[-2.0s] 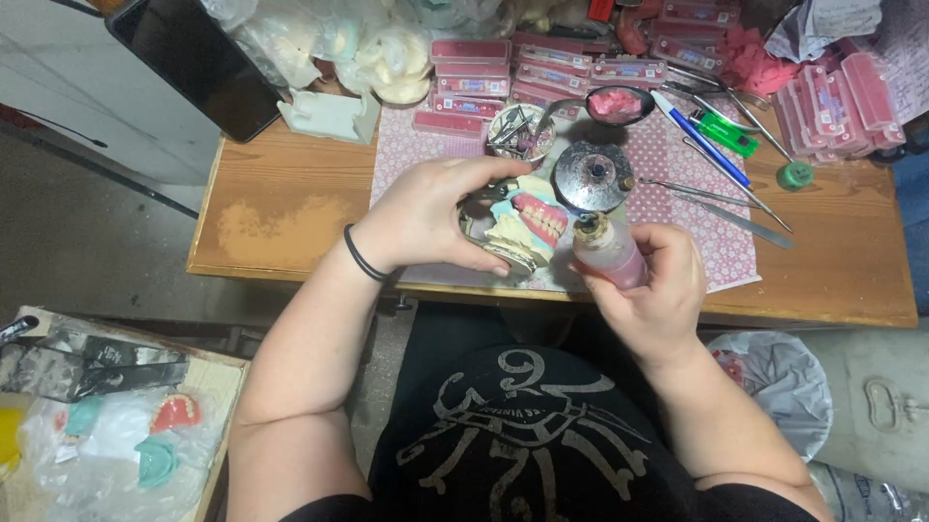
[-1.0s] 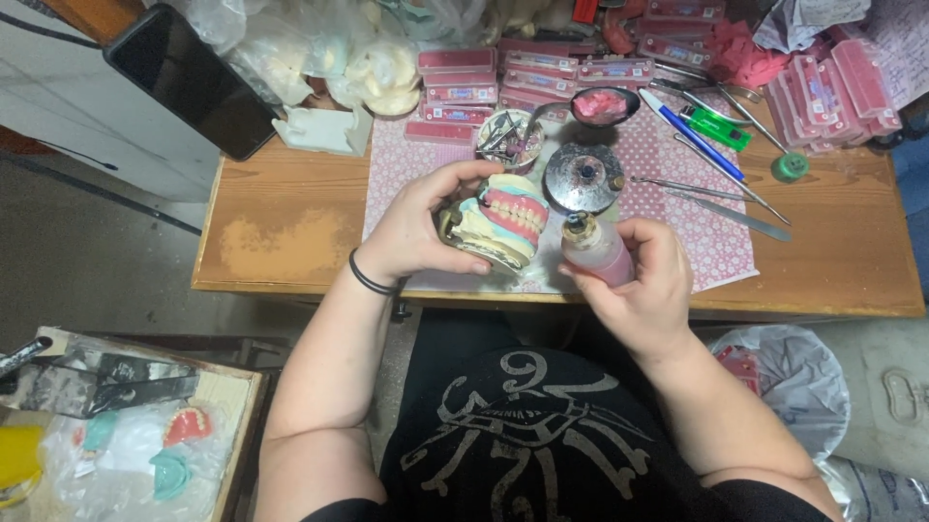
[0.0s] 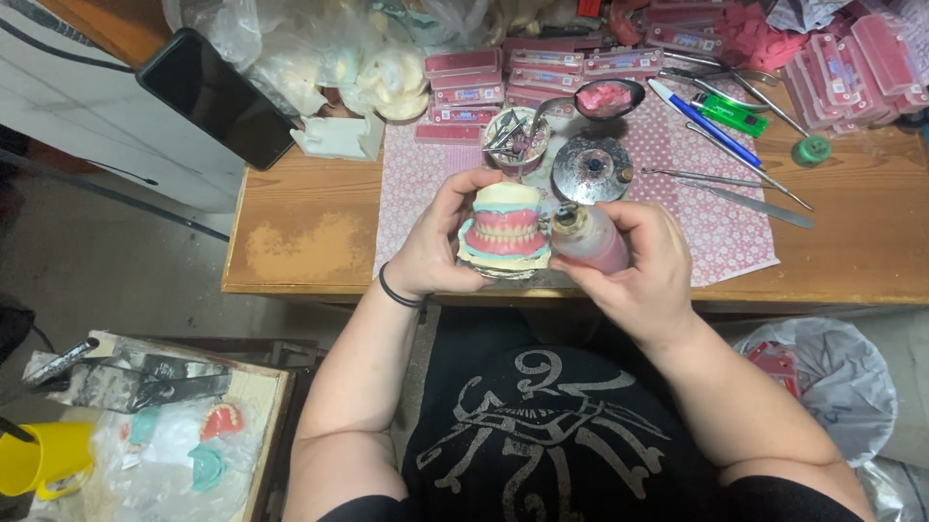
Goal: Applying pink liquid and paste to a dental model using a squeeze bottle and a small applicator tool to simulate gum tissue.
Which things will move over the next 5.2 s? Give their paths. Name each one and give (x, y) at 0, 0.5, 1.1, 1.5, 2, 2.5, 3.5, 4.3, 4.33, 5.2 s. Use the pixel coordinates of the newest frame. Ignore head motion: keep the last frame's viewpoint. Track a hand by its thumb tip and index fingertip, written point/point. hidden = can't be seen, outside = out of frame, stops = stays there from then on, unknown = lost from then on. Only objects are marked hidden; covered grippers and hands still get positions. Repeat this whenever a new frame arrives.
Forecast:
dental model on brass hinged articulator: (505, 231) (508, 231) (494, 216) (492, 217) (489, 213) (490, 215) (510, 221) (509, 238) (509, 238) (474, 189)
squeeze bottle of pink liquid: (589, 238) (599, 234) (589, 246) (575, 256) (552, 266) (596, 253) (876, 175) stops
left hand: (498, 282)/(491, 177) (499, 286)/(488, 183) (501, 266)/(463, 177) (508, 269)/(472, 179) (507, 258)/(473, 170) (506, 261)/(474, 179) (518, 275)/(488, 182) (497, 259)/(516, 186) (499, 259)/(516, 185) (448, 235)/(476, 136)
right hand: (555, 259)/(602, 213) (566, 254)/(612, 210) (562, 264)/(600, 225) (558, 268)/(588, 235) (543, 267)/(568, 241) (582, 260)/(612, 232) (565, 282)/(586, 200) (526, 273)/(515, 202) (526, 273)/(516, 202) (525, 289)/(524, 202)

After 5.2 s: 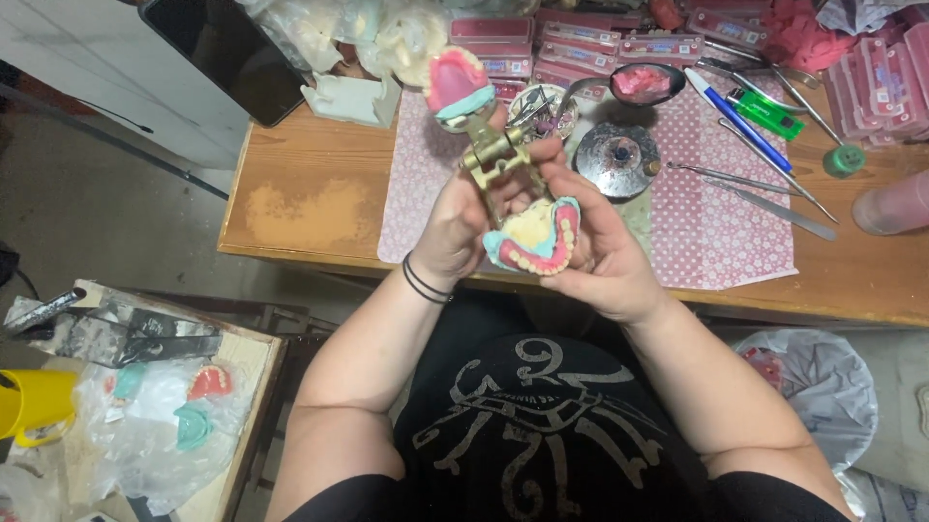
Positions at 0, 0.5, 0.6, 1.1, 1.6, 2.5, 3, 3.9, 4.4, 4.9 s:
dental model on brass hinged articulator: (502, 167) (472, 144) (471, 133) (481, 112) (484, 107) (483, 122) (475, 142) (479, 145) (476, 147) (476, 137)
thin metal wax spatula: (730, 177) (730, 177) (730, 177) (730, 177) (730, 177) (730, 177) (789, 111) (712, 98) (703, 96) (677, 92)
round metal alcohol burner: (615, 160) (615, 160) (615, 160) (615, 160) (615, 160) (629, 141) stops
left hand: (473, 214)/(508, 109) (498, 160)/(472, 103) (493, 142)/(471, 96) (500, 116)/(478, 66) (502, 114)/(479, 68) (503, 136)/(481, 86) (498, 148)/(474, 105) (503, 152)/(474, 107) (511, 155)/(475, 106) (498, 137)/(494, 117)
right hand: (544, 279)/(555, 185) (679, 178)/(691, 169) (721, 153)/(723, 131) (696, 123)/(682, 97) (679, 145)/(678, 116) (761, 173)/(750, 166) (796, 188)/(779, 142) (738, 130)/(701, 128) (722, 135)/(689, 127) (712, 133)/(693, 130)

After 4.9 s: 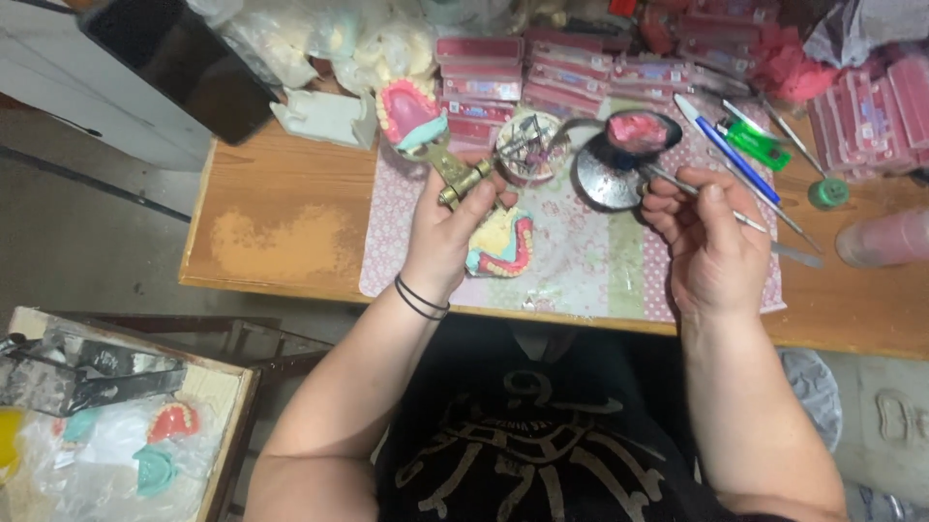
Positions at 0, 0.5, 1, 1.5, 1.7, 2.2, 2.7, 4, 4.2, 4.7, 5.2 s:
thin metal wax spatula: (705, 199) (703, 199) (706, 200) (703, 199) (702, 200) (615, 273) (567, 304) (569, 291) (581, 302) (562, 307) (548, 316)
left hand: (489, 185)/(483, 160) (487, 182)/(502, 178) (492, 175)/(495, 169) (489, 176)/(494, 172) (488, 177)/(495, 171) (489, 176)/(493, 166) (488, 179)/(492, 169) (480, 180)/(486, 175) (483, 183)/(484, 177) (486, 184)/(490, 175) (478, 187)/(489, 183)
right hand: (707, 185)/(686, 178) (709, 188)/(686, 181) (714, 187)/(686, 180) (710, 187)/(683, 178) (710, 188)/(683, 178) (594, 262)/(578, 258) (538, 297)/(560, 304) (532, 275)/(551, 295) (549, 277)/(575, 297) (524, 291)/(544, 308) (518, 294)/(539, 314)

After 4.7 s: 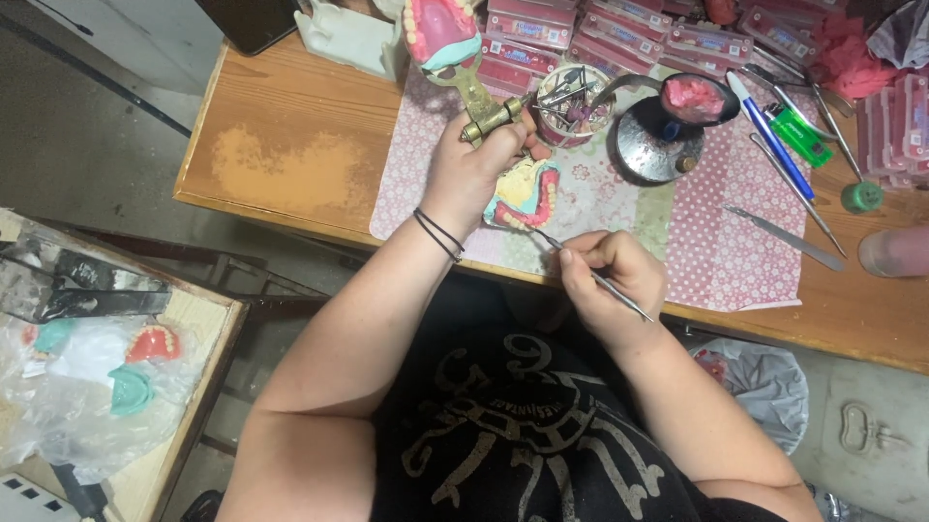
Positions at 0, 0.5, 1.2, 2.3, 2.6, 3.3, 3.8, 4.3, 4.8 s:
thin metal wax spatula: (589, 273) (575, 280) (585, 270) (608, 282) (603, 270) (577, 280) (613, 268) (620, 243) (590, 255)
right hand: (553, 251)/(572, 271) (548, 253)/(567, 276) (555, 248)/(574, 271) (579, 262)/(607, 278) (570, 258)/(597, 270) (545, 258)/(578, 275) (578, 252)/(605, 262) (580, 235)/(612, 244) (550, 233)/(573, 242)

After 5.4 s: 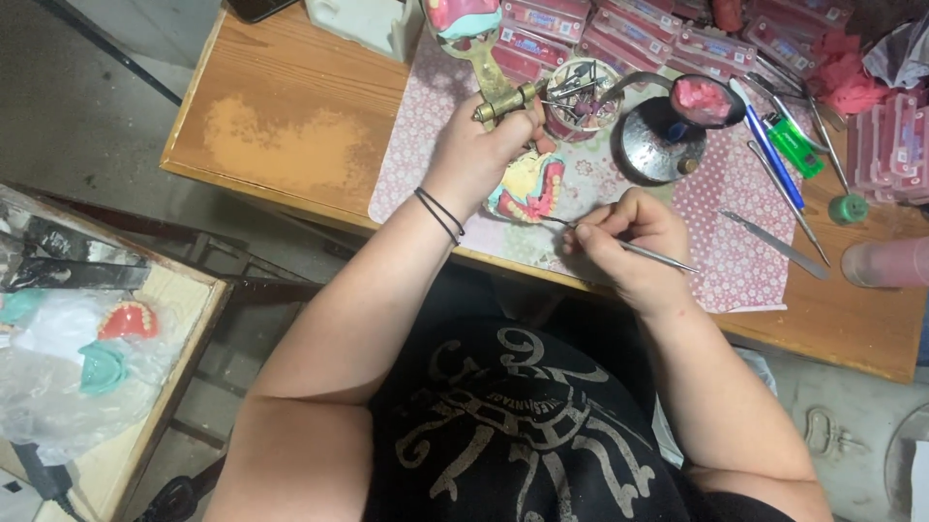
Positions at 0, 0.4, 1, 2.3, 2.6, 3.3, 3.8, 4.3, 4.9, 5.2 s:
dental model on brass hinged articulator: (502, 106) (500, 104) (499, 105) (498, 104) (497, 106) (493, 101) (507, 97) (508, 90) (558, 86) (558, 92)
thin metal wax spatula: (617, 242) (609, 254) (610, 250) (578, 212) (557, 212) (651, 238) outside (899, 229) (738, 200) (735, 198)
small scrap of pink wax: (537, 206) (537, 206) (537, 206) hidden hidden (585, 218) hidden hidden hidden hidden
left hand: (531, 118)/(549, 132) (532, 113)/(544, 140) (528, 119)/(541, 125) (529, 112)/(536, 149) (529, 111)/(524, 149) (543, 103)/(543, 103) (539, 110)/(553, 117) (562, 110)/(559, 104) (606, 100)/(585, 125) (576, 113)/(580, 128)
right hand: (580, 231)/(609, 242) (576, 242)/(605, 253) (572, 239)/(598, 249) (545, 199)/(567, 209) (539, 192)/(543, 205) (587, 226)/(632, 244) outside (862, 174)/(824, 164) (735, 183)/(732, 176) (746, 186)/(724, 167)

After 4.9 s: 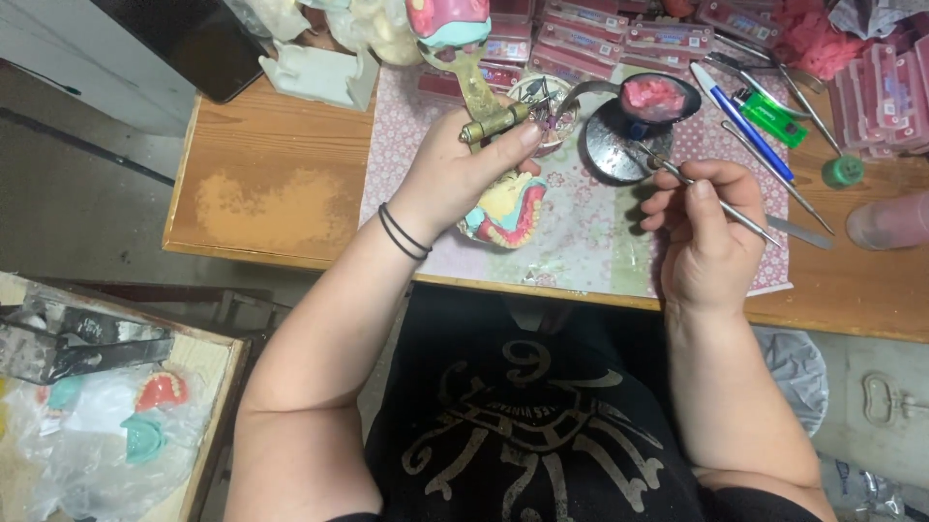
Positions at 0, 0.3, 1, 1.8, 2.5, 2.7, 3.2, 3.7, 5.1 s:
dental model on brass hinged articulator: (491, 126) (494, 130) (487, 153) (488, 141) (487, 138) (484, 138) (475, 149) stops
thin metal wax spatula: (708, 194) (704, 193) (646, 242) (690, 248) (727, 167) (719, 167) stops
flat steel scalpel: (795, 232) (795, 232) (795, 232) (795, 232) (795, 232) (748, 206) (618, 226) (505, 233) (497, 229)
left hand: (536, 133)/(529, 155) (513, 149)/(525, 158) (538, 166)/(529, 176) (513, 170)/(521, 184) (494, 158)/(513, 187) (494, 154)/(508, 186) (494, 172)/(488, 182) (498, 174)/(501, 187) (491, 177)/(466, 191)
right hand: (696, 181)/(694, 173) (707, 184)/(684, 166) (604, 236)/(603, 225) (663, 304)/(673, 226) (744, 170)/(743, 168) (779, 222)/(766, 206) (654, 245)/(625, 223) (540, 248)/(533, 228) (528, 233)/(538, 223)

